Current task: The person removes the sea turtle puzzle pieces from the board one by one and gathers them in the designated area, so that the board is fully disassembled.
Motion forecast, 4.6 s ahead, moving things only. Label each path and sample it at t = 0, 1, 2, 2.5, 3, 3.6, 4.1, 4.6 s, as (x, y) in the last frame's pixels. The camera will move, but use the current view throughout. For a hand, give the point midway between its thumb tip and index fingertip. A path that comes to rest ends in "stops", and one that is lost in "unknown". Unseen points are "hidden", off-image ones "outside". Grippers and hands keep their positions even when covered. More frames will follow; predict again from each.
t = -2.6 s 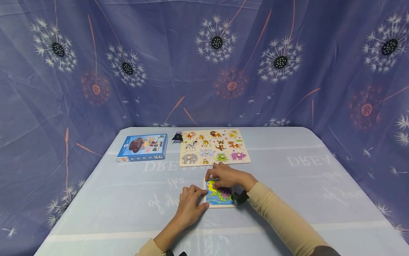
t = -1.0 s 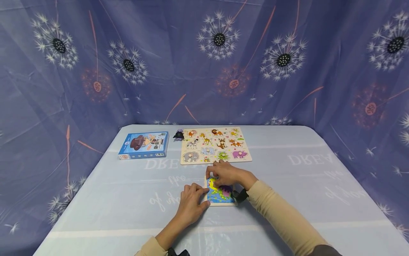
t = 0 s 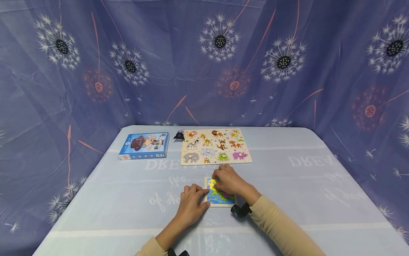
blue puzzle piece with yellow turtle head: (212, 183) (212, 182) (212, 183) (212, 182) (226, 180) (250, 177) (253, 175) (253, 176)
right hand: (213, 185) (213, 184) (213, 184) (213, 184) (229, 181) (253, 178) (257, 177) (257, 177)

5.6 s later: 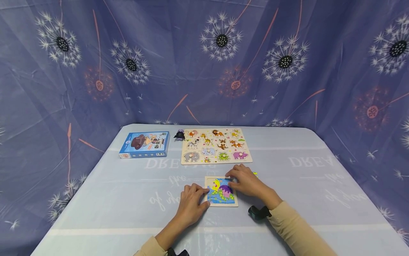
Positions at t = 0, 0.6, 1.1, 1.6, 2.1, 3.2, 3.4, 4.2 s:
left hand: (209, 198) (219, 200) stops
right hand: (228, 183) (223, 183) (220, 185) (219, 185) (218, 186) (218, 183) (221, 182) (222, 184)

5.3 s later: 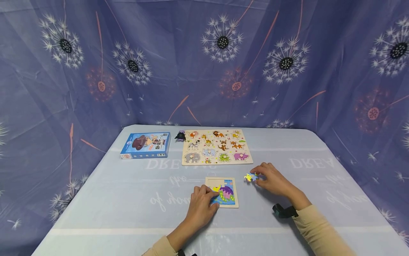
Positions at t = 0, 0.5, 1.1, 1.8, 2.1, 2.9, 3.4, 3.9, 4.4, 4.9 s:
blue puzzle piece with yellow turtle cheek: (251, 178) (263, 176) stops
left hand: (219, 201) (219, 201) (219, 201) (220, 201) (227, 200) stops
right hand: (254, 180) (268, 178) (268, 179) (268, 179) (259, 179) (228, 185) (228, 187) (229, 187) (229, 186) (230, 184)

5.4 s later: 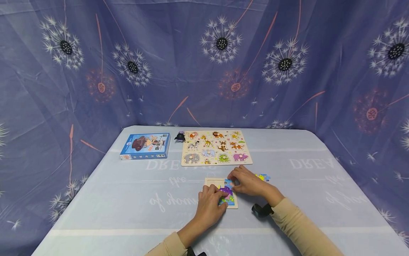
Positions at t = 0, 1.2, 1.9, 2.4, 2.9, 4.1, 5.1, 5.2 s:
blue puzzle piece with purple shell edge: (229, 183) (252, 178) (274, 177) stops
left hand: (228, 201) (228, 201) (228, 202) (228, 201) (228, 201) (208, 192) stops
right hand: (231, 187) (254, 179) (278, 178) (278, 179) (279, 179) (237, 187) (215, 194) (215, 195)

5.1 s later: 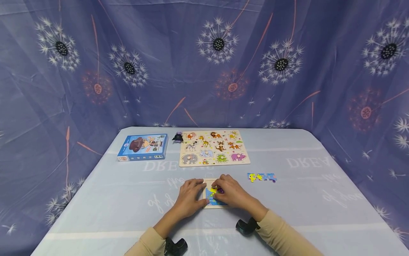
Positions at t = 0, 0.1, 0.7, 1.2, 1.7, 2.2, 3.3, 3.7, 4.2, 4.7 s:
blue puzzle piece with yellow turtle neck: (211, 193) (211, 193) (211, 193) (210, 193) (211, 192) (211, 191) (235, 185) (251, 185) stops
right hand: (213, 194) (213, 195) (213, 195) (212, 196) (212, 195) (212, 195) (238, 188) (254, 187) (258, 188) (258, 189)

